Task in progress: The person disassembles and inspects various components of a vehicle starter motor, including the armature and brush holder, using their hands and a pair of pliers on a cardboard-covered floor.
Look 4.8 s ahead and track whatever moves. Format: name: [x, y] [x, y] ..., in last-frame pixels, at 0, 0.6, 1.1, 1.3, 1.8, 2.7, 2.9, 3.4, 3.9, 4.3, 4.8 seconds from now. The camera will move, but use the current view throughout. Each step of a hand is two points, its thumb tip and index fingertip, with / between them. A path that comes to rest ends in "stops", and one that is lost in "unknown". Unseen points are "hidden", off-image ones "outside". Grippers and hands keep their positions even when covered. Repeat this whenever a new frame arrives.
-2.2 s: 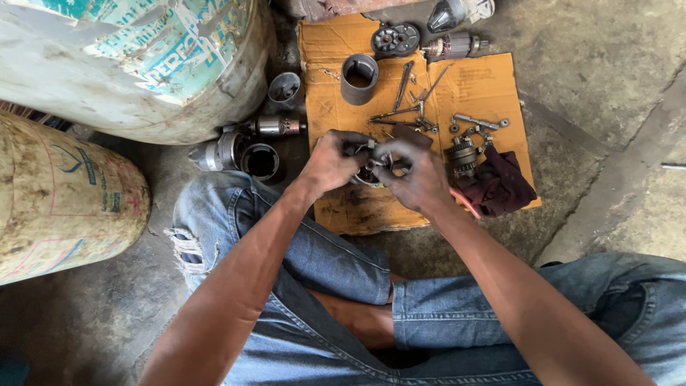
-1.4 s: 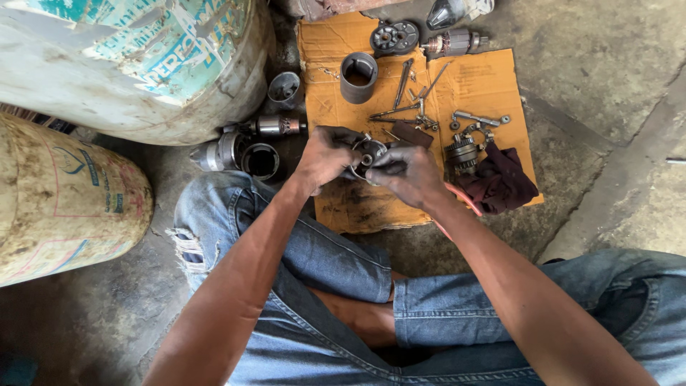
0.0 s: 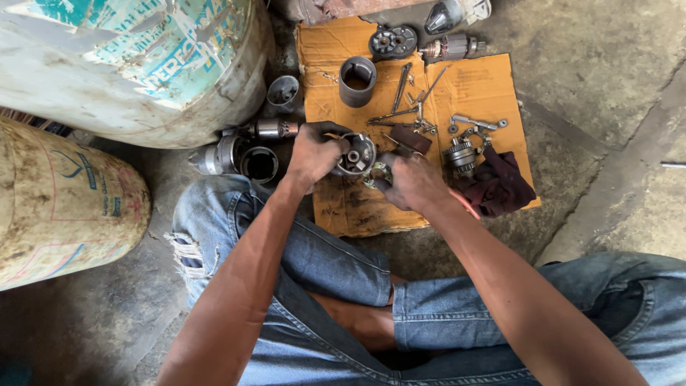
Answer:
round metal starter end cap: [355, 154] [342, 148] [345, 151] [351, 153] [359, 160] [359, 158] [361, 160] [364, 163] [366, 164] [371, 169] [378, 169]
yellowish brush holder plate: [375, 175] [398, 154] [425, 171] [402, 146] [372, 147] [383, 151] [373, 158] [366, 163] [366, 164] [372, 168] [379, 170]
left hand: [344, 146]/[347, 136] [334, 133]/[339, 128] [336, 137]/[341, 129] [341, 142]/[344, 133] [355, 148]/[351, 142] [358, 145]/[353, 142] [358, 146]/[358, 144] [359, 149]/[356, 142] [361, 148]/[364, 139] [371, 148]/[369, 148] [375, 166]/[375, 147]
right hand: [374, 185]/[380, 164] [402, 161]/[405, 141] [430, 176]/[434, 156] [415, 153]/[415, 132] [385, 153]/[387, 141] [397, 157]/[389, 138] [382, 159]/[382, 147] [373, 156]/[364, 148] [373, 159]/[365, 146] [381, 162]/[380, 141] [380, 160]/[376, 141]

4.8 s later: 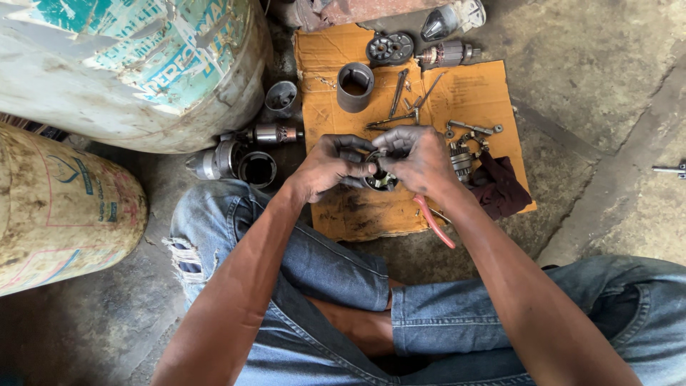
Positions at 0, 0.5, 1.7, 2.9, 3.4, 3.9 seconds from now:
left hand: [376, 169]/[375, 151] [368, 165]/[375, 147] [367, 178]/[380, 140] [372, 174]/[378, 135] stops
right hand: [380, 164]/[376, 144] [388, 172]/[387, 144] [383, 166]/[390, 146] stops

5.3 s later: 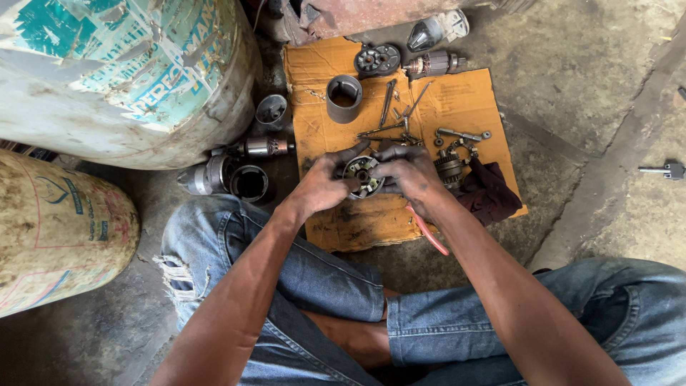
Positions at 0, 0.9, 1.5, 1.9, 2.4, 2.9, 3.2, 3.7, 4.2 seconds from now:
round metal starter end cap: [363, 177] [359, 177] [358, 178] [348, 178] [342, 175] stops
yellowish brush holder plate: [363, 177] [359, 177] [358, 178] [349, 178] [344, 176] [342, 174] [341, 175] stops
red-handled pliers: [421, 222] [421, 222] [421, 222] [421, 222] [421, 219] [455, 203] [451, 209] [446, 218] hidden
left hand: [358, 187]/[367, 143] [356, 184]/[365, 154] [354, 187]/[363, 156] [350, 180]/[349, 158] [347, 163]/[347, 157] [346, 161]/[342, 153] [347, 161]/[344, 154] [355, 160]/[345, 156] [357, 160]/[344, 156]
right hand: [375, 173]/[377, 161] [371, 175]/[374, 163] [371, 176]/[374, 164] [377, 190]/[382, 171] [406, 207]/[415, 186] [447, 186]/[453, 166] [422, 189]/[430, 177] [431, 198]/[431, 189] [421, 223]/[413, 215]

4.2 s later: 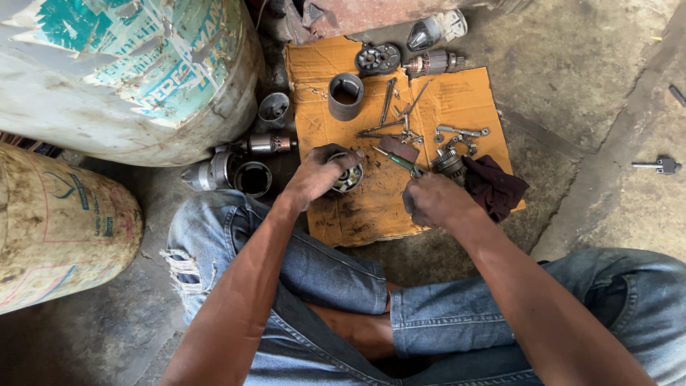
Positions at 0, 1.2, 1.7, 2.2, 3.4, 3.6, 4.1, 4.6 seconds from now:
round metal starter end cap: [344, 173] [339, 200] [336, 192] stops
yellowish brush holder plate: [346, 176] [340, 199] [336, 190] stops
red-handled pliers: hidden [470, 207] [445, 204] [447, 221] stops
small green screwdriver: [398, 160] [398, 160] [398, 160] [398, 160] [398, 160] [398, 160] [400, 159] [392, 173]
brown sandpaper piece: [399, 149] [399, 149] [399, 149] [399, 149] [399, 149] [399, 149] [401, 148] [378, 162]
left hand: [361, 156]/[348, 153] [368, 183]/[366, 181] [351, 166]/[357, 172] [353, 167]/[358, 172] [351, 170]/[356, 169] stops
right hand: [423, 218]/[415, 211] [373, 185]/[372, 180] [427, 181]/[416, 167] [430, 198]/[430, 203] [390, 188]/[384, 184] [385, 191]/[382, 186] [418, 179]/[427, 174] [420, 147]/[422, 140]

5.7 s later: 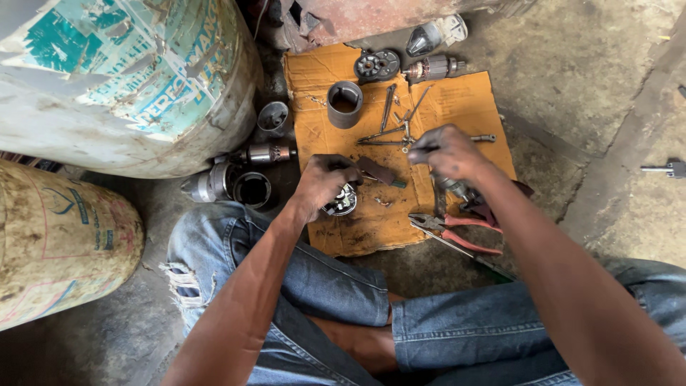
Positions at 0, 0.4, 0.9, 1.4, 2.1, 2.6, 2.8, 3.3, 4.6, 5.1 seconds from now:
small metal washer: [406, 150] [368, 177] [366, 176] [363, 173] hidden hidden hidden [368, 168] hidden [364, 177]
right hand: [409, 159]/[410, 153] [373, 188]/[373, 175] [368, 187]/[371, 172] [364, 181]/[367, 158] [369, 184]/[370, 161] [371, 181]/[371, 157] [372, 179]/[374, 157] [368, 180]/[369, 164] [373, 178]/[375, 170] [371, 190]/[371, 180]

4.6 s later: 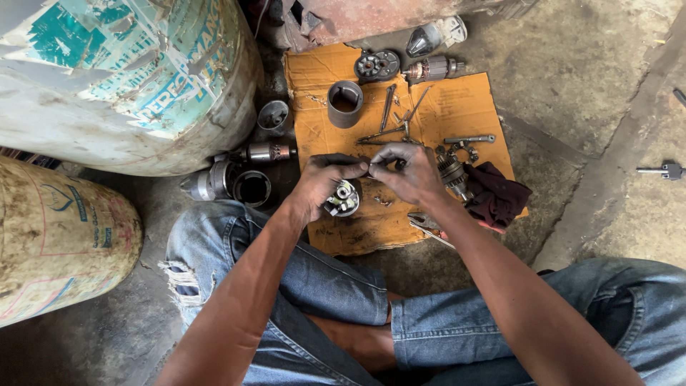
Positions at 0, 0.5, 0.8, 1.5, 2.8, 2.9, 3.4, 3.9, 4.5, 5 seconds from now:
left hand: [366, 167]/[365, 165] [367, 176]/[368, 180] [363, 173]/[359, 175] [365, 170]/[366, 172] [364, 164]/[365, 174] [364, 164]/[366, 173] [364, 167]/[363, 174] [367, 176]/[370, 172] [366, 182]/[369, 177] [357, 167]/[358, 165]
right hand: [374, 175]/[376, 168] [372, 187]/[372, 178] [381, 183]/[373, 160] [377, 176]/[377, 131] [370, 183]/[389, 100] [368, 184]/[390, 99] [366, 181]/[401, 95] [364, 184]/[388, 99] [364, 191]/[366, 120] [364, 174]/[359, 147]

